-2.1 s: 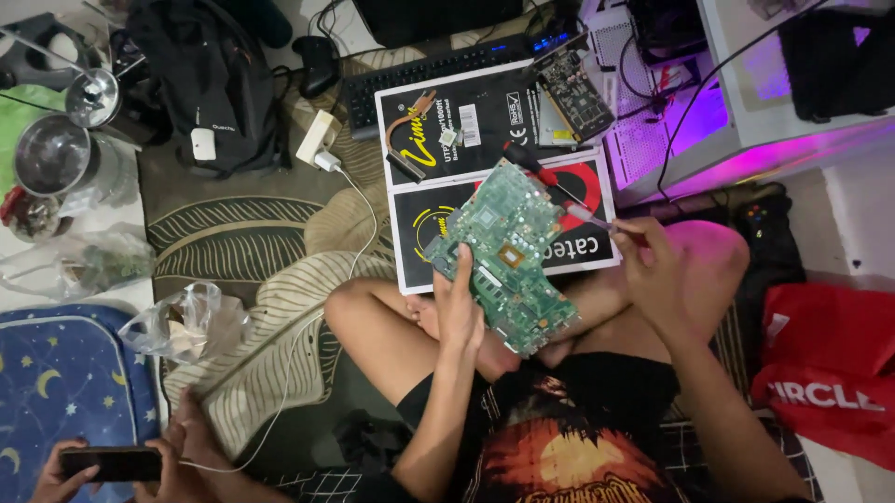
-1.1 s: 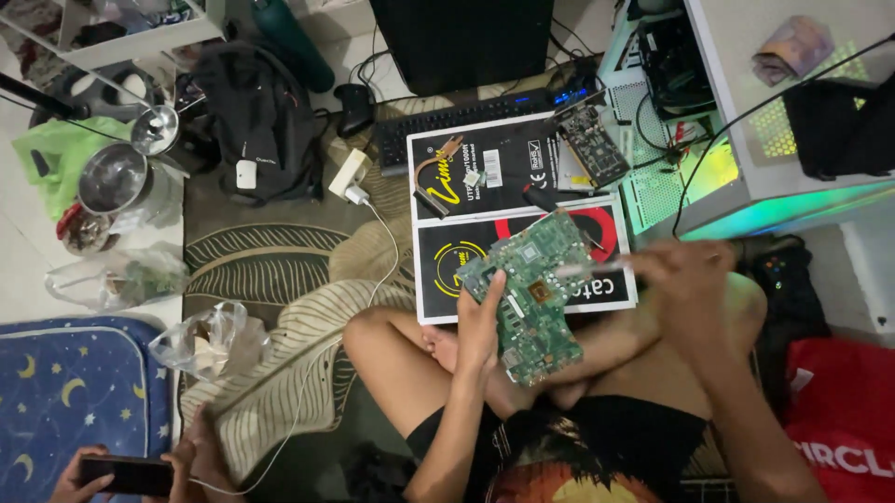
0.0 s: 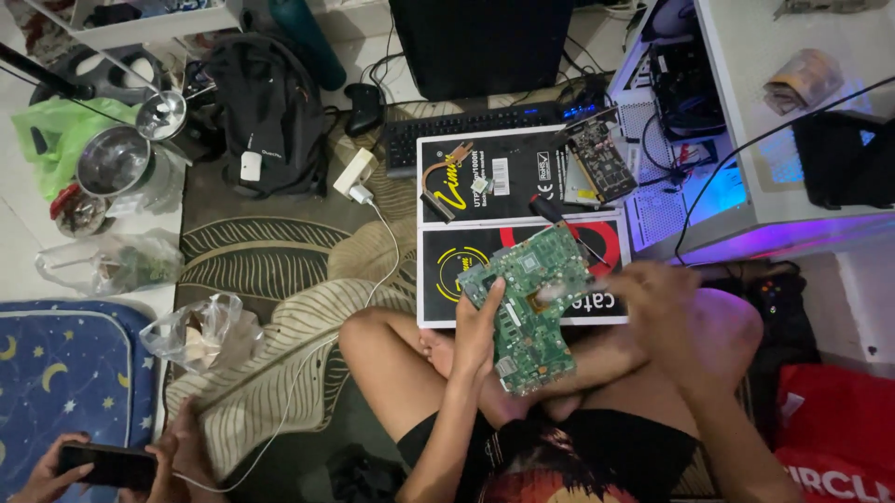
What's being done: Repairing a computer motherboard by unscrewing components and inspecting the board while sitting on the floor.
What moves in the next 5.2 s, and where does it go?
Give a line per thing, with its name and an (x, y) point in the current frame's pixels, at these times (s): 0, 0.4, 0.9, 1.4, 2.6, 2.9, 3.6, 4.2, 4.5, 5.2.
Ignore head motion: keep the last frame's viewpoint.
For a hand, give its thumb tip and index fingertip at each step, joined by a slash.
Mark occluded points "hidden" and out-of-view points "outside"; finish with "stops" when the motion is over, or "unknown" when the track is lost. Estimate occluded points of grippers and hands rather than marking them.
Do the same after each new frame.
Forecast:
white toothbrush: (587, 285) (599, 278) (581, 294) (585, 297) (623, 270) (614, 281) (610, 275) (614, 278) (607, 293) (600, 268)
left hand: (502, 282)/(494, 269) (503, 283)/(494, 270) (503, 288)/(506, 279) stops
right hand: (621, 287)/(603, 286) (639, 280)/(620, 274) (608, 303)/(585, 288) (622, 302)/(599, 283) (657, 265)/(652, 267) (659, 294)/(639, 272) (656, 287)/(637, 272) (660, 288)/(637, 265) (650, 300)/(623, 284) (639, 272)/(622, 263)

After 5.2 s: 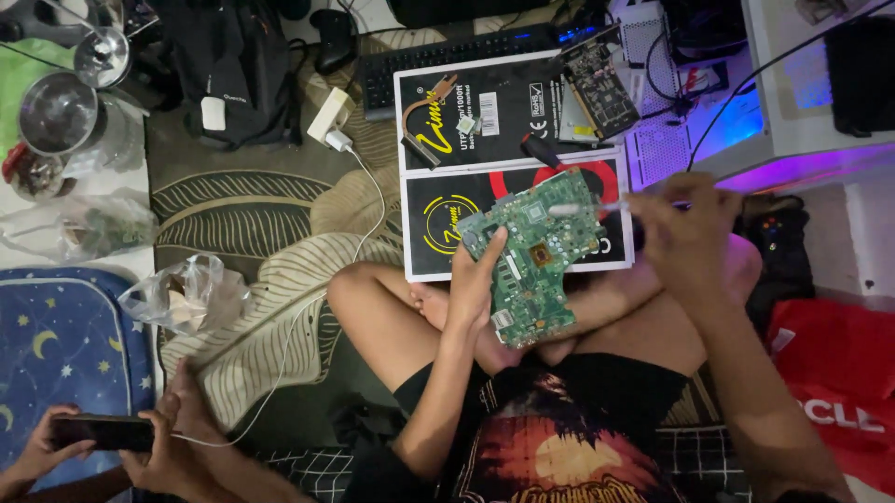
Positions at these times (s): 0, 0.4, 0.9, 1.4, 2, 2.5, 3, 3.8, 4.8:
green laptop motherboard: (533, 257) (537, 258) (542, 265) (543, 269) (532, 255) (539, 229) (544, 213) (557, 213) (546, 212)
white toothbrush: (598, 208) (564, 233) (565, 230) (560, 235) (587, 206) (623, 220) (578, 262) (569, 238) (552, 238)
left hand: (507, 231)/(497, 222) (502, 229)/(499, 222) (507, 232)/(512, 226) (509, 233)/(518, 236) (491, 224)/(504, 224) (493, 223)/(514, 217) (494, 223)/(517, 228) (519, 205)/(526, 232) (503, 207)/(519, 223)
right hand: (640, 211)/(623, 202) (590, 233)/(587, 223) (598, 212)/(584, 220) (602, 221)/(581, 215) (621, 205)/(608, 199) (638, 259)/(632, 238) (602, 286)/(597, 271) (587, 262)/(593, 227) (576, 267)/(571, 245)

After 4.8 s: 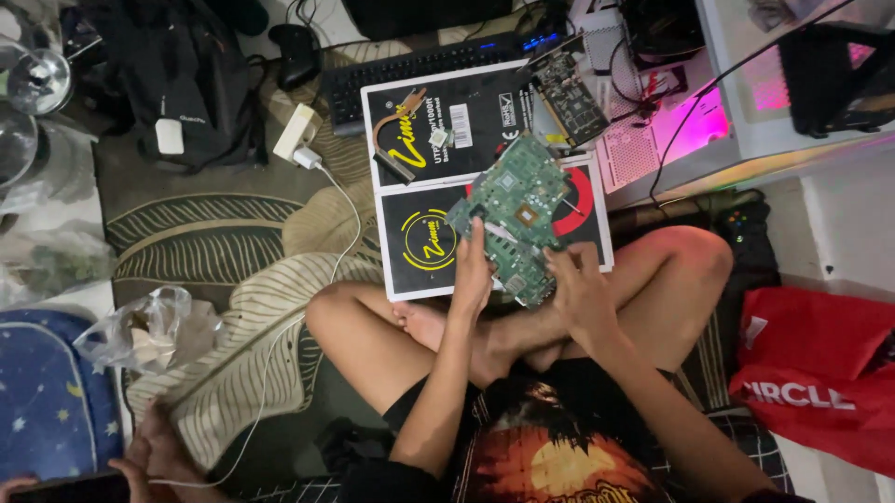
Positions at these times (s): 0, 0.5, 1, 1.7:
white toothbrush: (526, 243) (531, 243) (536, 248) (552, 272)
right hand: (551, 270)/(545, 249) (545, 267)/(542, 249) (558, 259)/(549, 242) (583, 307)/(570, 272)

